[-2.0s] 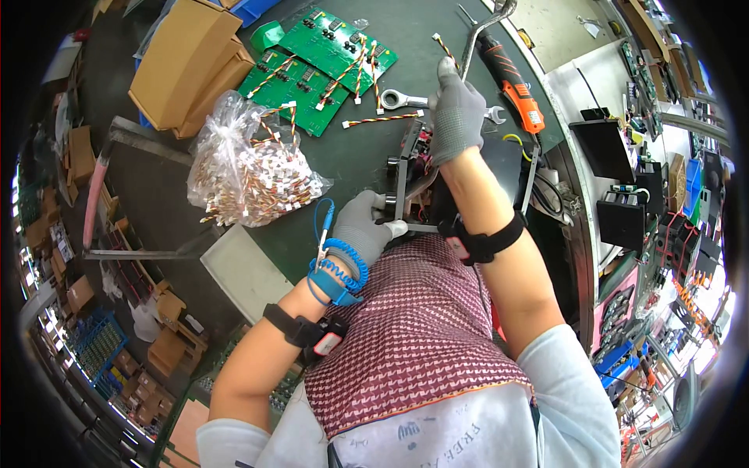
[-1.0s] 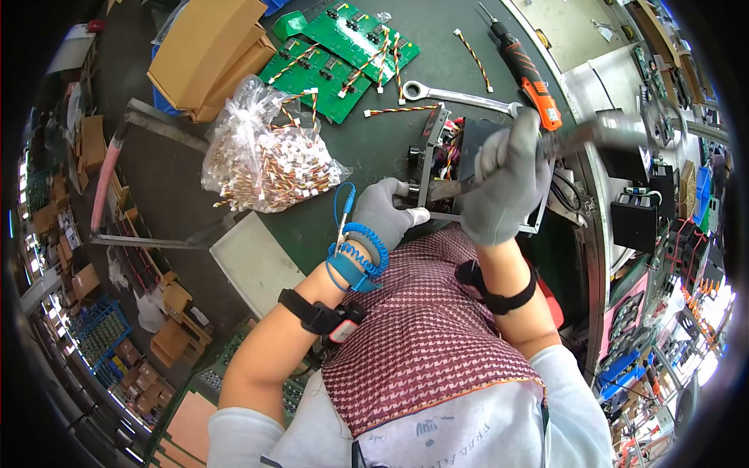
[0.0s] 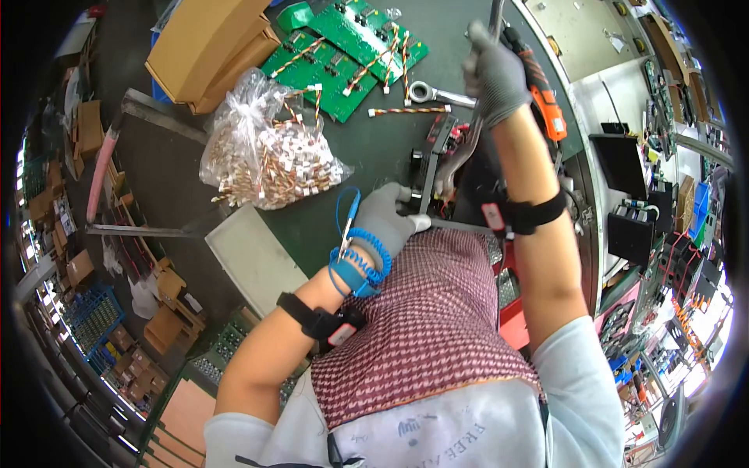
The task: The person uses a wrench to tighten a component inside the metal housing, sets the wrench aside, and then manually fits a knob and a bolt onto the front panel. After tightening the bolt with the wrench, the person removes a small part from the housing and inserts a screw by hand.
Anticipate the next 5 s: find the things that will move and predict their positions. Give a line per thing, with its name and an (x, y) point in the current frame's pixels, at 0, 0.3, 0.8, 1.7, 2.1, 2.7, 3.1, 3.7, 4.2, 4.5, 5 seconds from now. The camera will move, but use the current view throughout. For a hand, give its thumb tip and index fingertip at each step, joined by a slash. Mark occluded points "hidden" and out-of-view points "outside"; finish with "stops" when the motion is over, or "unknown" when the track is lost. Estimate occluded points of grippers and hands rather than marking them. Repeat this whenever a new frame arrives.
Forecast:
long offset ring wrench: (488, 76) (578, 187) (525, 253) (522, 130) (488, 98) (542, 243) (542, 175) (531, 233) (528, 142) (516, 257) (546, 185)
right hand: (471, 25)/(478, 53) (590, 146)/(561, 181) (526, 218)/(489, 238) (503, 90)/(504, 133) (473, 59)/(477, 80) (536, 198)/(511, 230) (531, 131)/(516, 158) (535, 214)/(500, 215) (525, 115)/(512, 154) (483, 238)/(481, 244) (525, 155)/(511, 189)

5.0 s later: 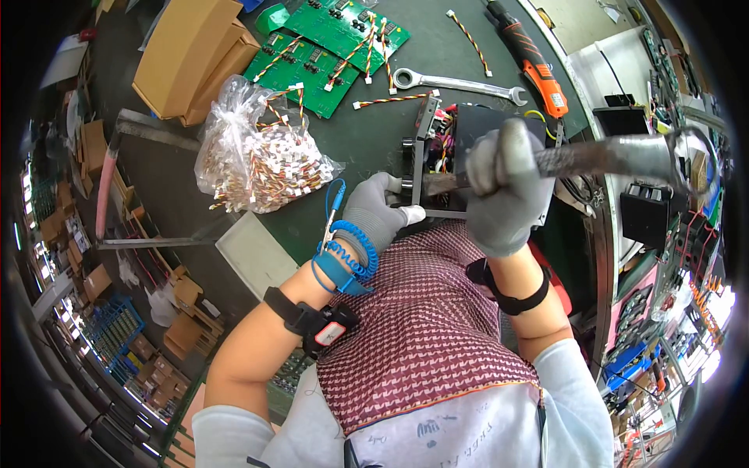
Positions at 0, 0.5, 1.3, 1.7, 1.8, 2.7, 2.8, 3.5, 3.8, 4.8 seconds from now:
long offset ring wrench: (538, 164) (537, 161) (535, 179) (544, 160) (543, 175) (500, 98) (512, 107) (490, 93) (459, 73) (639, 89)
left hand: (421, 215)/(403, 192) (423, 213)/(405, 189) (422, 212)/(405, 192) (445, 200)/(401, 186) (441, 199)/(399, 187) (429, 197)/(398, 187) (428, 196)/(397, 188) (427, 188)/(404, 150) (431, 181)/(402, 147) (437, 182)/(410, 148)
right hand: (509, 131)/(498, 173) (495, 122)/(502, 169) (479, 163)/(486, 179) (485, 149)/(495, 178) (488, 159)/(500, 182) (483, 72)/(490, 128) (475, 91)/(490, 140) (469, 47)/(490, 111) (451, 17)/(474, 61) (639, 12)/(632, 87)

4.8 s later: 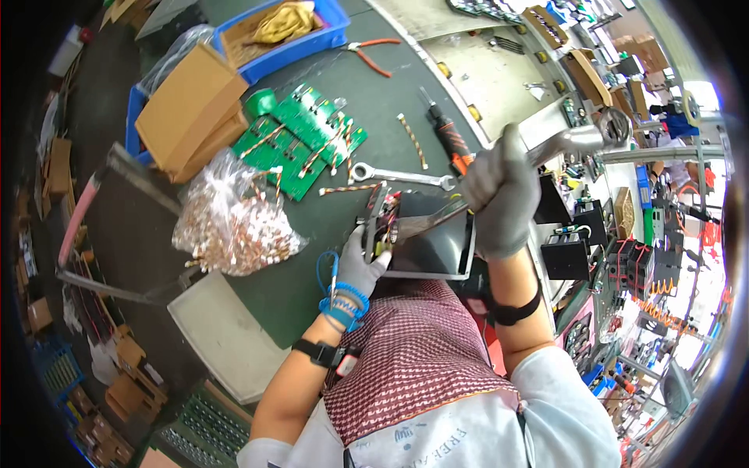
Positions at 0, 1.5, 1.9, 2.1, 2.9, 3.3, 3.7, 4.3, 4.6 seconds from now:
long offset ring wrench: (503, 178) (496, 80) stops
small silver bolt: hidden hidden hidden hidden hidden (517, 205) (497, 252) (405, 254) (397, 256)
left hand: (385, 252)/(365, 227) (384, 268)/(354, 240) (379, 269)/(352, 239) (381, 259)/(355, 236) (353, 229)/(351, 219) (387, 240)/(377, 244) (401, 238)/(392, 257) (398, 244)/(387, 260) (397, 246)/(384, 263)
right hand: (519, 126)/(507, 175) (402, 256)/(390, 231) (397, 260)/(393, 252) (406, 264)/(394, 255) (476, 159)/(469, 149) (531, 202)/(509, 194) (506, 255)/(486, 243) (412, 261)/(408, 251) (406, 263)/(404, 254)

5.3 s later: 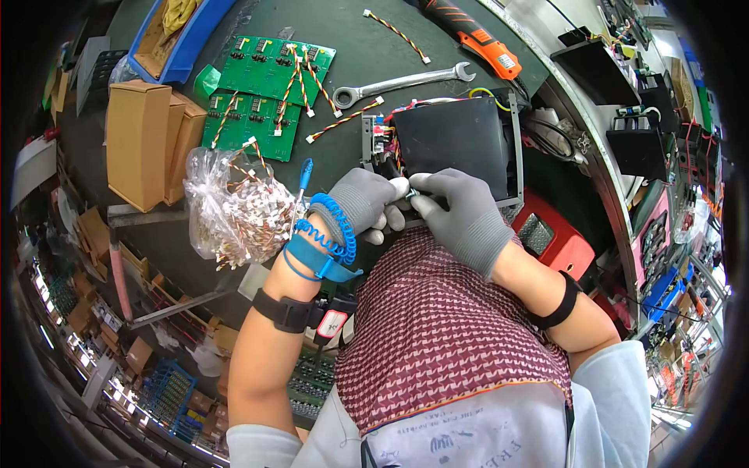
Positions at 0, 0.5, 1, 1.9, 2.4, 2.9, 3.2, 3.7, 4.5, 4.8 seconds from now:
left hand: (406, 183)/(404, 208) (399, 189)/(402, 212) (382, 201)/(375, 225) (361, 211)/(365, 219) (385, 225)/(361, 206) (386, 225)/(366, 208) (386, 225)/(367, 208) (390, 222)/(360, 203) stops
right hand: (420, 199)/(415, 180) (403, 204)/(403, 189) (395, 211)/(395, 200) (390, 210)/(387, 193) (407, 208)/(403, 202) (400, 210)/(394, 197) (399, 208)/(389, 192) (403, 206)/(403, 200) (405, 207)/(398, 198) (399, 202)/(395, 192)

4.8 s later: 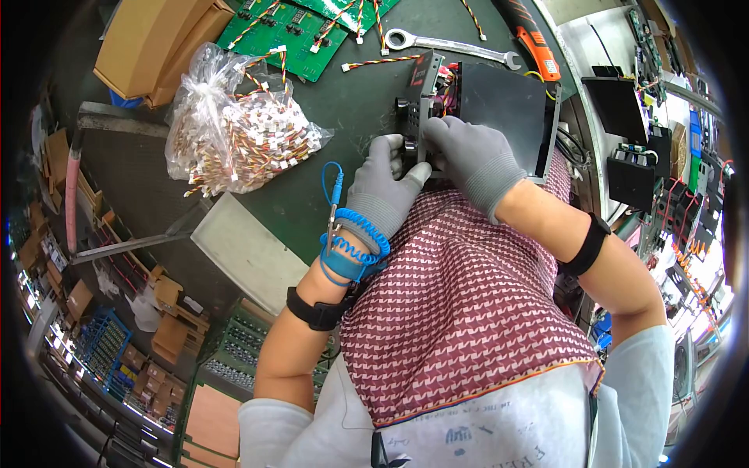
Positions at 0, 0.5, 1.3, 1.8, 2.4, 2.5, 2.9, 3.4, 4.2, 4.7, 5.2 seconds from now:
left hand: (426, 169)/(396, 143) (427, 174)/(396, 146) (437, 169)/(392, 145) (421, 158)/(386, 135) (427, 158)/(387, 130) (427, 158)/(387, 130) (428, 152)/(390, 129) (431, 150)/(390, 127) (427, 147)/(388, 135) (377, 164)/(371, 145) (411, 178)/(396, 147)
right hand: (440, 150)/(439, 139) (444, 150)/(443, 145) (439, 148)/(436, 138) (434, 143)/(430, 136) (455, 154)/(445, 138) (447, 145)/(439, 133) (453, 153)/(447, 140) (447, 137)/(438, 135) (445, 156)/(448, 143) stops

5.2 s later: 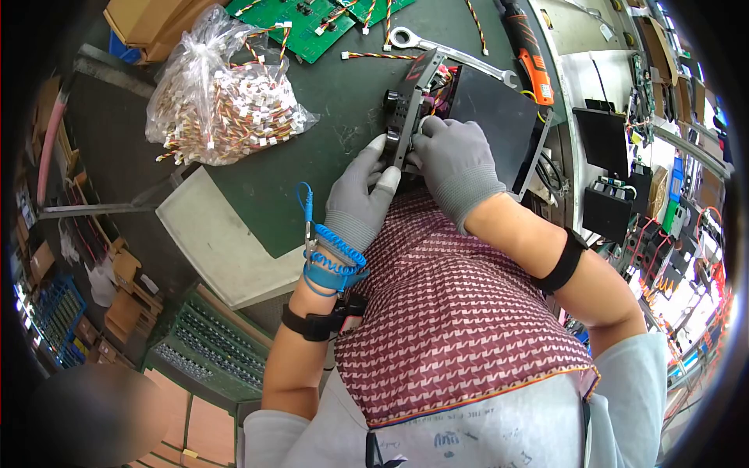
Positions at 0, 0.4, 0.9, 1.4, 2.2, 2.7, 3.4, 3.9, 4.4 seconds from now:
black metal housing with front panel: (473, 123) (474, 123) (479, 125) (479, 131) (478, 129) (485, 130) (485, 130) (485, 130) (477, 138)
gray work glove: hidden hidden hidden hidden hidden (381, 148) (421, 232) (265, 184) (265, 184)
left hand: (393, 173)/(382, 140) (394, 173)/(380, 139) (343, 129)/(351, 101) (377, 168)/(377, 140) (381, 175)/(376, 147) (242, 131)/(300, 105) (149, 267)/(157, 287) (370, 119)/(338, 85) (405, 143)/(397, 107)
right hand: (425, 155)/(427, 151) (420, 158)/(428, 149) (430, 154)/(429, 149) (426, 147)/(429, 136) (426, 149)/(424, 136) (451, 83)/(305, 103) (531, 275)/(456, 244) (510, 72)/(507, 57) (502, 51)/(492, 69)

